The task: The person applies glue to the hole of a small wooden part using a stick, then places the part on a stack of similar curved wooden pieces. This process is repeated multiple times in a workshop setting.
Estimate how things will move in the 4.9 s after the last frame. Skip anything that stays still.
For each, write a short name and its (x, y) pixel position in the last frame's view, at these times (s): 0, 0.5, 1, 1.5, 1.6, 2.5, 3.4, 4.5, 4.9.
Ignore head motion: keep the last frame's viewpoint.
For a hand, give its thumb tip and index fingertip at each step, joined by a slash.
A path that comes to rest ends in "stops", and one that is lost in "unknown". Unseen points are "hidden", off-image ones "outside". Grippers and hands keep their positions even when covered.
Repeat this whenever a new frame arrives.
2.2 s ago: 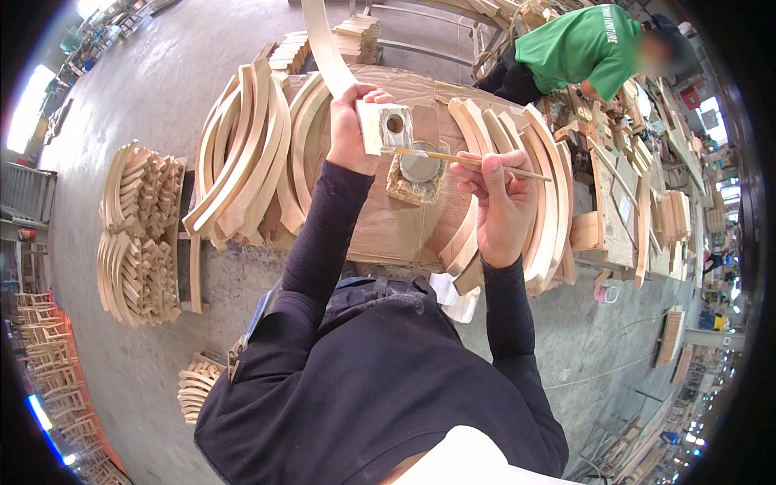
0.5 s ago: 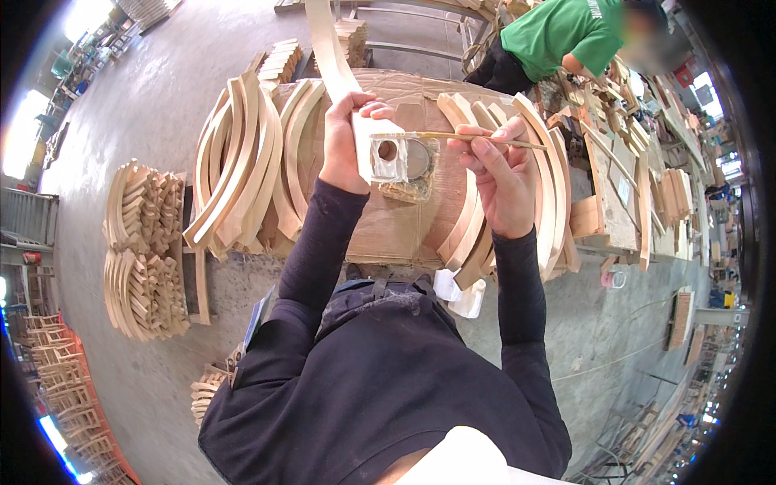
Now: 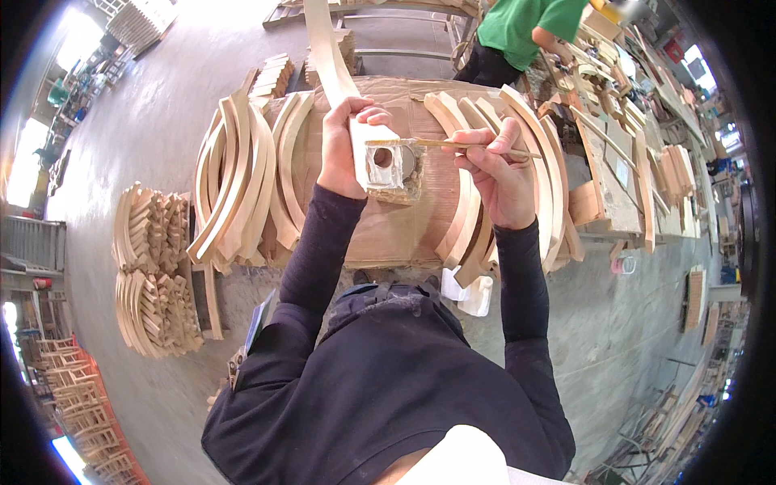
thin wooden glue stick: (458, 145) (546, 174) (632, 285) (603, 349) (606, 332) (570, 227) outside (515, 307) (520, 256)
curved wooden piece with hole: (339, 87) (459, 74) (597, 132) (613, 176) stops
left hand: (363, 99)/(361, 105) (477, 93)/(474, 95) (601, 162)/(595, 163) (610, 205)/(608, 205) (597, 205)/(598, 207) (254, 193)/(243, 185) (259, 194)/(241, 176) (254, 203)/(238, 180) (250, 212)/(234, 188)
right hand: (475, 151)/(494, 149) (561, 182)/(578, 188) (629, 294)/(629, 303) (602, 355)/(602, 357) (605, 338)/(608, 338) (556, 213)/(545, 189) outside (475, 293)/(505, 285) (484, 243)/(513, 232)

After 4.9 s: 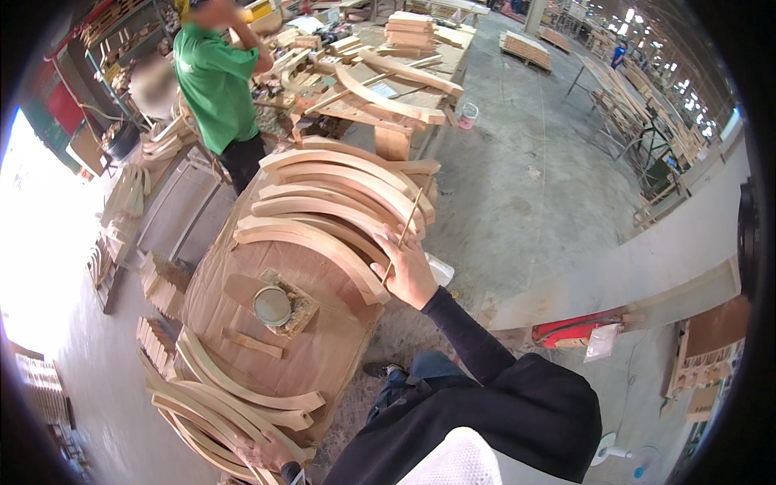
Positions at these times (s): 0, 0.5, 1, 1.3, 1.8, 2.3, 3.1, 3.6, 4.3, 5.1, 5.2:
thin wooden glue stick: (403, 236) (372, 215) (371, 221) (366, 220) (366, 219) (364, 219) (365, 218) (375, 220) stops
curved wooden piece with hole: (206, 412) (206, 412) (206, 412) (206, 412) (206, 412) (206, 412) (206, 412) (206, 412) (206, 412) (206, 412) (225, 430)
right hand: (376, 265)/(378, 234) (360, 247)/(354, 216) (375, 252)/(361, 232) (370, 251)/(358, 235) (369, 250)/(358, 236) (371, 252)/(356, 237) (369, 251)/(357, 238) (378, 253)/(364, 239) (376, 251)/(360, 237) (381, 243)/(362, 232) (381, 243)/(361, 231)

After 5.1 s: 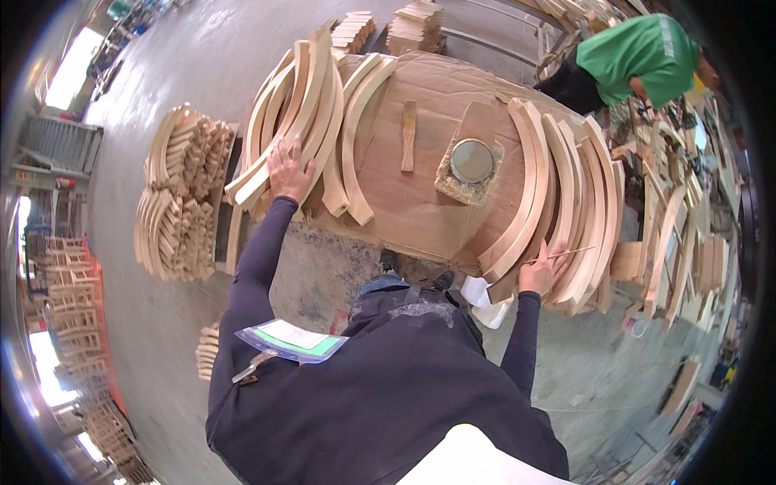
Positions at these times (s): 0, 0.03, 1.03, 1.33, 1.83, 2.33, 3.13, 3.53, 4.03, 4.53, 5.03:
thin wooden glue stick: (560, 255) (562, 254) (513, 193) (509, 186) (511, 203) (511, 199) (523, 199) (513, 211) (497, 228) (509, 215) (504, 221)
curved wooden piece with hole: (302, 121) (300, 123) (275, 48) (238, 134) (301, 154) (359, 185) (390, 227) (394, 232) stops
left hand: (311, 161)/(296, 136) (312, 161)/(296, 136) (291, 113)/(286, 113) (245, 116)/(241, 124) (283, 144)/(254, 112) (352, 173)/(351, 162) (424, 202)/(418, 198) (430, 205)/(427, 200) (430, 203)/(431, 192) (433, 200)/(430, 197) (436, 199)/(437, 189)
right hand: (536, 261)/(546, 240) (536, 261)/(546, 239) (504, 187)/(505, 186) (496, 179)/(498, 181) (505, 192)/(505, 193) (512, 192)/(512, 198) (538, 204)/(532, 215) (521, 211)/(523, 222) (498, 228)/(509, 235) (513, 221)/(521, 227) (512, 218)/(520, 230)

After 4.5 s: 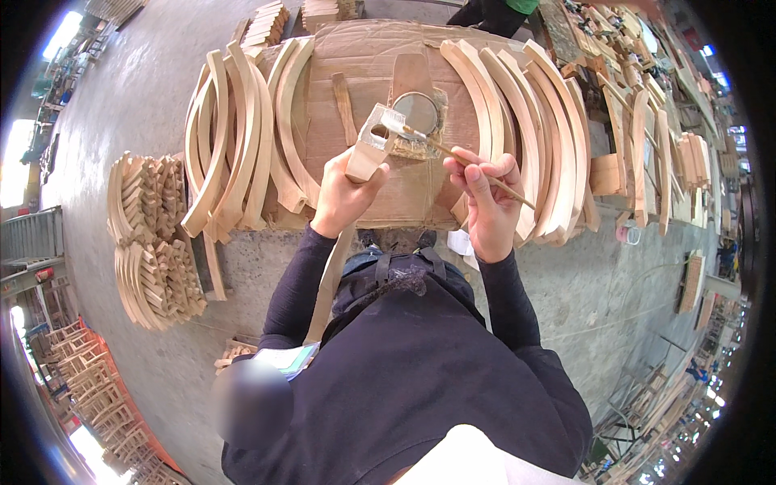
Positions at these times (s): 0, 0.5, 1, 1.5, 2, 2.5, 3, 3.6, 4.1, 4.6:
thin wooden glue stick: (467, 164) (462, 171) (478, 141) (507, 132) (504, 112) (523, 113) (499, 176) (469, 192) (468, 164) (479, 177)
left hand: (383, 169)/(379, 166) (386, 167)/(384, 156) (387, 170)/(386, 152) (400, 173)/(395, 158) (401, 174)/(396, 157) (403, 176)/(396, 156) (391, 172)/(389, 160) (383, 165)/(378, 163) (389, 169)/(386, 167) (397, 165)/(394, 162)
right hand: (472, 169)/(483, 173) (470, 167)/(482, 176) (491, 143)/(497, 151) (466, 134)/(487, 129) (456, 126)/(478, 122) (487, 109)/(511, 118) (504, 178)/(527, 177) (477, 201)/(497, 200) (464, 171)/(484, 173) (478, 189)/(496, 201)

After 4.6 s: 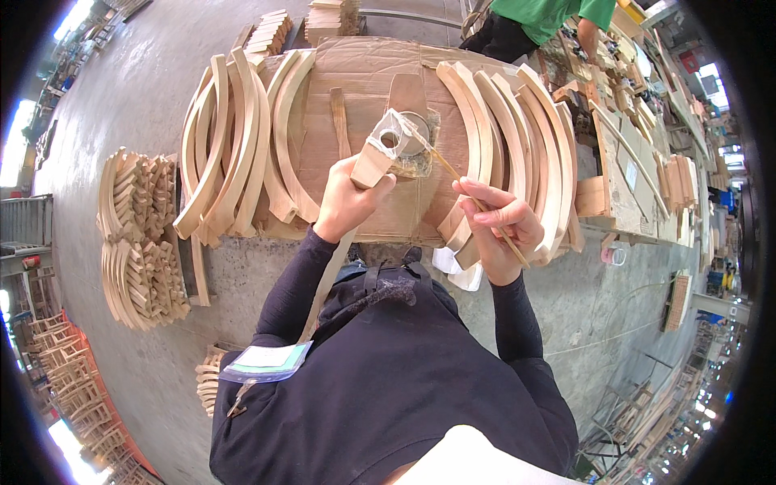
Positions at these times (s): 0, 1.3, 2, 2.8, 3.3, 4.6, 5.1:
thin wooden glue stick: (467, 194) (463, 195) (590, 184) hidden hidden (480, 178) (468, 164)
curved wooden piece with hole: (348, 224) (354, 220) (373, 170) (634, 159) (623, 183) stops
curved wooden piece with hole: hidden hidden hidden hidden hidden (382, 174) (294, 201)
left hand: (388, 180)/(386, 178) (394, 176)/(394, 168) (411, 171)/(412, 150) (522, 271)/(541, 271) (479, 264)/(483, 256) (281, 159)/(287, 144) (304, 175)/(277, 148)
right hand: (465, 206)/(482, 217) (462, 233)/(461, 244) (580, 156)/(561, 137) (628, 158)/(620, 163) (618, 164)/(621, 166) (455, 201)/(446, 175) (510, 147)/(465, 160)

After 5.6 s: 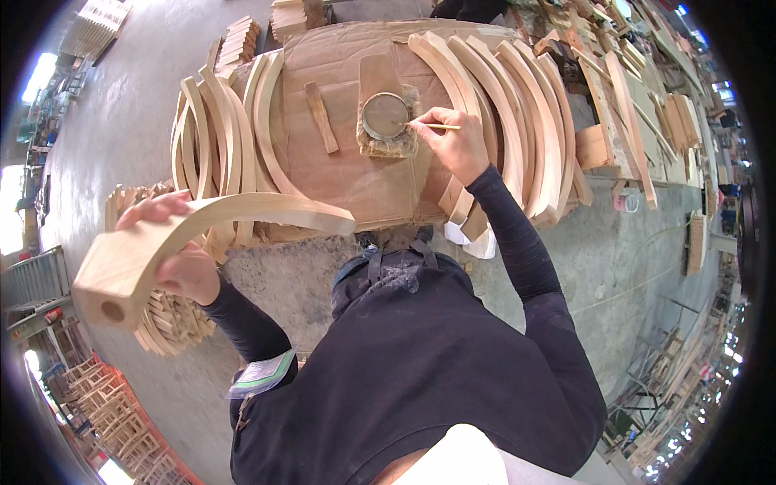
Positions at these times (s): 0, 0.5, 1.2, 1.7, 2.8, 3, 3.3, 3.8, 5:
thin wooden glue stick: (430, 125) (432, 140) (436, 136) (434, 127) (456, 126) (457, 125) (452, 127) (458, 138) (453, 156)
curved wooden piece with hole: (212, 212) (221, 236) (277, 231) (290, 217) (306, 212) (312, 211) (316, 215) (320, 223) (342, 247)
left hand: (156, 288)/(136, 205) (164, 265)/(199, 186) (272, 191)/(282, 196) (295, 179)/(311, 184) (312, 162)/(321, 172) (317, 162)/(324, 173) (321, 165)/(329, 174) (338, 172)/(342, 156) (368, 186)/(374, 167)
right hand: (416, 126)/(420, 125) (420, 135)/(418, 132) (431, 130)/(427, 130) (440, 126)/(434, 126) (455, 121)/(446, 128) (461, 121)/(452, 125) (462, 123)/(446, 123) (475, 139)/(469, 138) (467, 163)/(475, 159)

